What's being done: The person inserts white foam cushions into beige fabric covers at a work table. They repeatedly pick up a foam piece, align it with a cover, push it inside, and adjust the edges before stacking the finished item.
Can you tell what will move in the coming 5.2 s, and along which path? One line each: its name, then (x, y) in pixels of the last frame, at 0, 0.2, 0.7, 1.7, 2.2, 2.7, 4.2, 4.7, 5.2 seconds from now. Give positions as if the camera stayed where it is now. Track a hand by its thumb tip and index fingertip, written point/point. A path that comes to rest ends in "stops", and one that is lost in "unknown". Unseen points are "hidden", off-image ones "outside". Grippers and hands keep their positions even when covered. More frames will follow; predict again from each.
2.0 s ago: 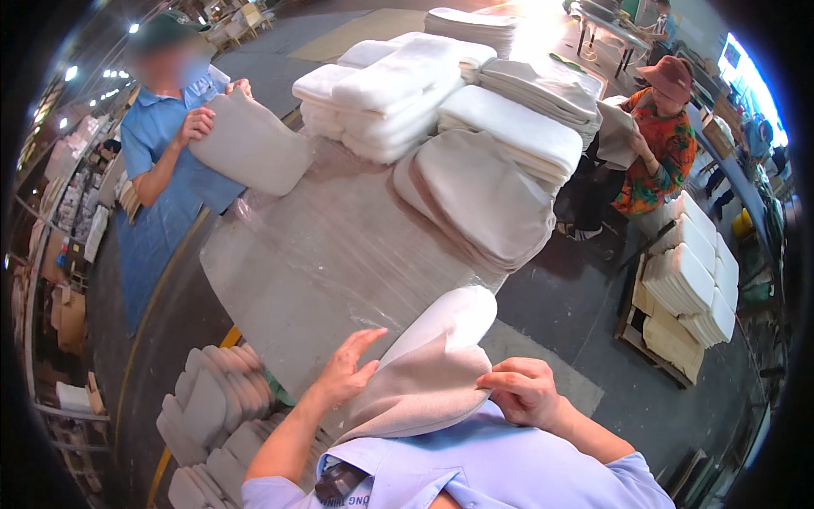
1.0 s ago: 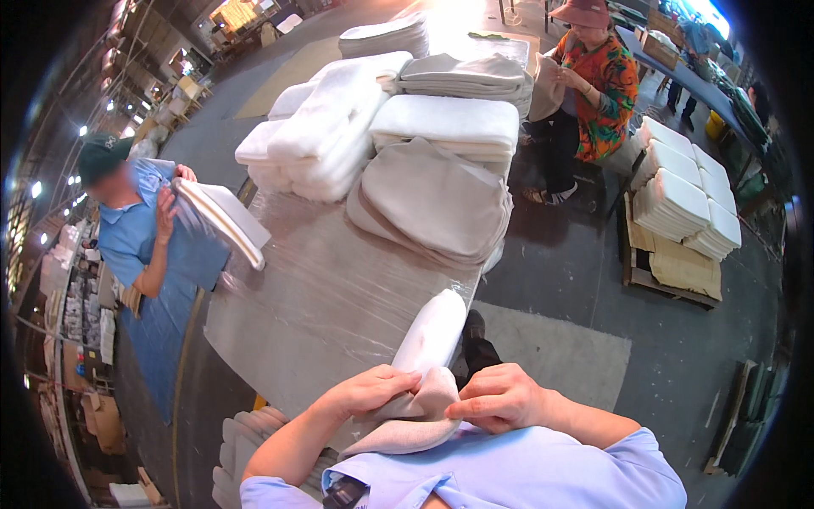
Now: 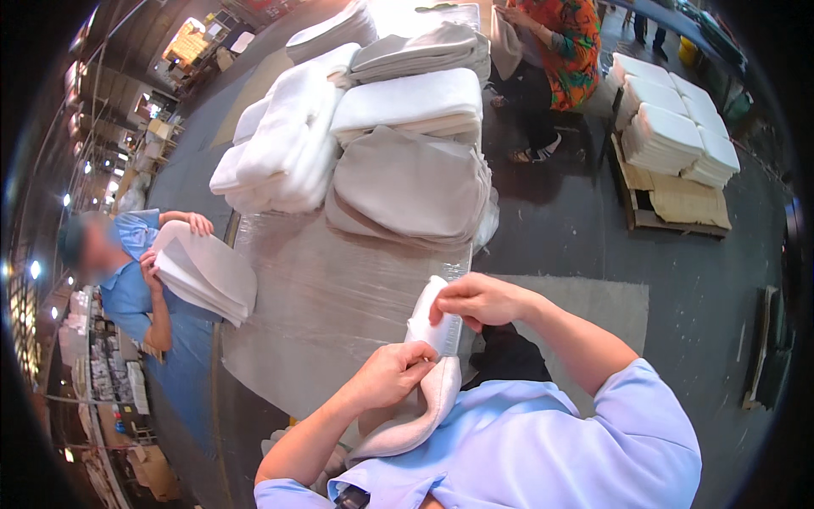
beige fabric cover: (413, 414) (415, 412) (407, 404) (404, 406) (404, 403) (402, 401) (408, 339) (422, 341) (434, 353)
white foam cushion: (432, 321) (433, 316) (438, 310) (436, 309) (435, 307) (436, 303) (428, 272) (439, 288) (462, 292)
left hand: (431, 366)/(434, 364) (436, 366)/(442, 359) (436, 352)/(437, 357) (445, 355)/(430, 353) (441, 362)/(431, 355) (440, 343)/(433, 336) (438, 286)/(438, 282) (438, 289)/(440, 291) (461, 300)/(462, 299)
right hand: (436, 310)/(431, 322) (450, 356)/(435, 365) (455, 374)/(464, 362) (454, 353)/(448, 361) (451, 352)/(447, 361) (452, 349)/(446, 354) (443, 286)/(441, 295) (444, 292)/(444, 308) (465, 299)/(466, 307)

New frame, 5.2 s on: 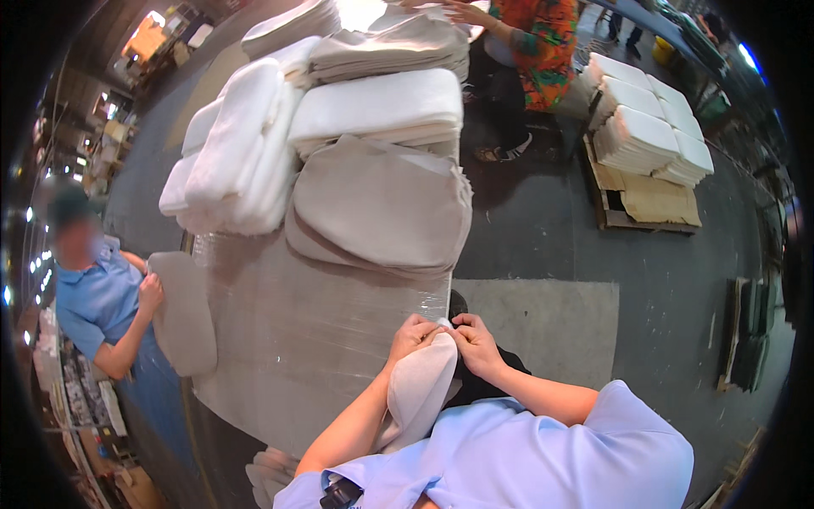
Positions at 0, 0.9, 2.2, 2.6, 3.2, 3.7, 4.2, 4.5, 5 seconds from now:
beige fabric cover: (420, 388) (419, 390) (436, 395) (425, 400) (387, 434) (319, 391) (336, 395) (396, 429) (423, 412)
white foam cushion: (444, 323) hidden (439, 334) (435, 331) (346, 385) (271, 424) (262, 322) (327, 334) (411, 344)
left hand: (443, 332)/(444, 330) (444, 330)/(441, 331) (398, 394)/(397, 399) (393, 412)/(390, 417) (330, 434)/(339, 433) (345, 448)/(350, 439) (302, 378)/(311, 367) (386, 403)/(400, 398) (396, 390)/(400, 394)
right hand: (448, 331)/(448, 337) (451, 327)/(450, 342) (456, 330)/(451, 329) (462, 329)/(456, 316) (417, 429)/(366, 424) (345, 399)/(328, 370) (356, 441)/(350, 410) (421, 469)/(410, 440) (456, 368)/(453, 362)

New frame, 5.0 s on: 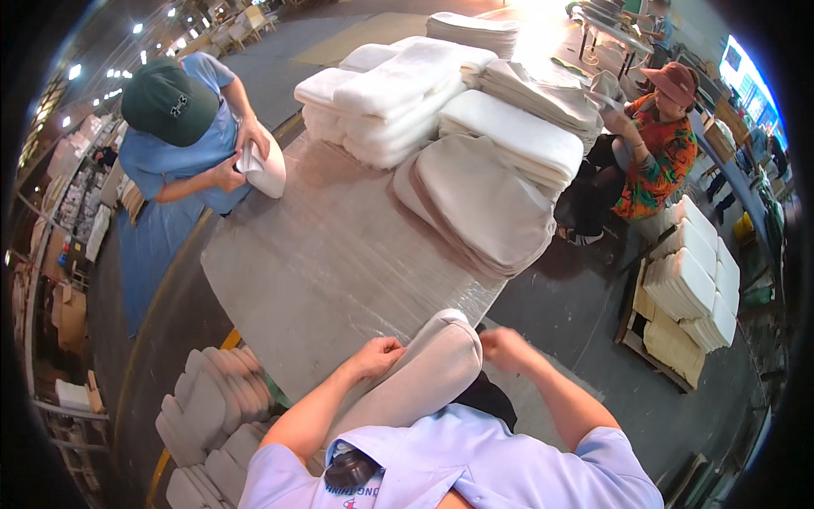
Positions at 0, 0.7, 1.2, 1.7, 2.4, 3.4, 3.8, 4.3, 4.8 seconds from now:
white foam cushion: (445, 317) (437, 334) (438, 332) (431, 337) (429, 329) (447, 325) (443, 326) (449, 325) (441, 332)
left hand: (406, 350)/(404, 357) (428, 355)/(415, 368) (422, 358)/(410, 372) (425, 363)/(422, 361) (431, 357)/(431, 351) (450, 347)/(452, 347) (449, 348)/(448, 344) (454, 347)/(452, 347) (453, 354)/(450, 350)
right hand: (472, 354)/(469, 351) (455, 343)/(455, 340) (459, 354)/(457, 347) (455, 334)/(445, 339) (455, 333)/(458, 327) (466, 341)/(465, 343) stops

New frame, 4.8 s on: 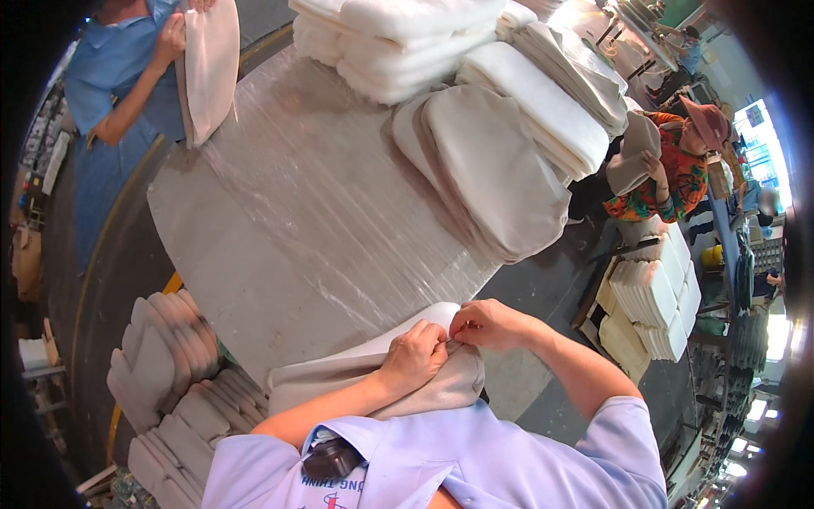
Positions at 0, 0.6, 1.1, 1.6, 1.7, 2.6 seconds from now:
left hand: (442, 345)/(440, 340) (428, 350)/(432, 343) (430, 359)/(438, 352) (425, 348)/(429, 341) (423, 344)/(426, 336) (415, 342)/(417, 336)
right hand: (460, 338)/(456, 335) (461, 340)/(451, 343) (460, 337)/(454, 340) (446, 336)/(451, 337) (446, 337)/(451, 338) (436, 335)/(437, 330)

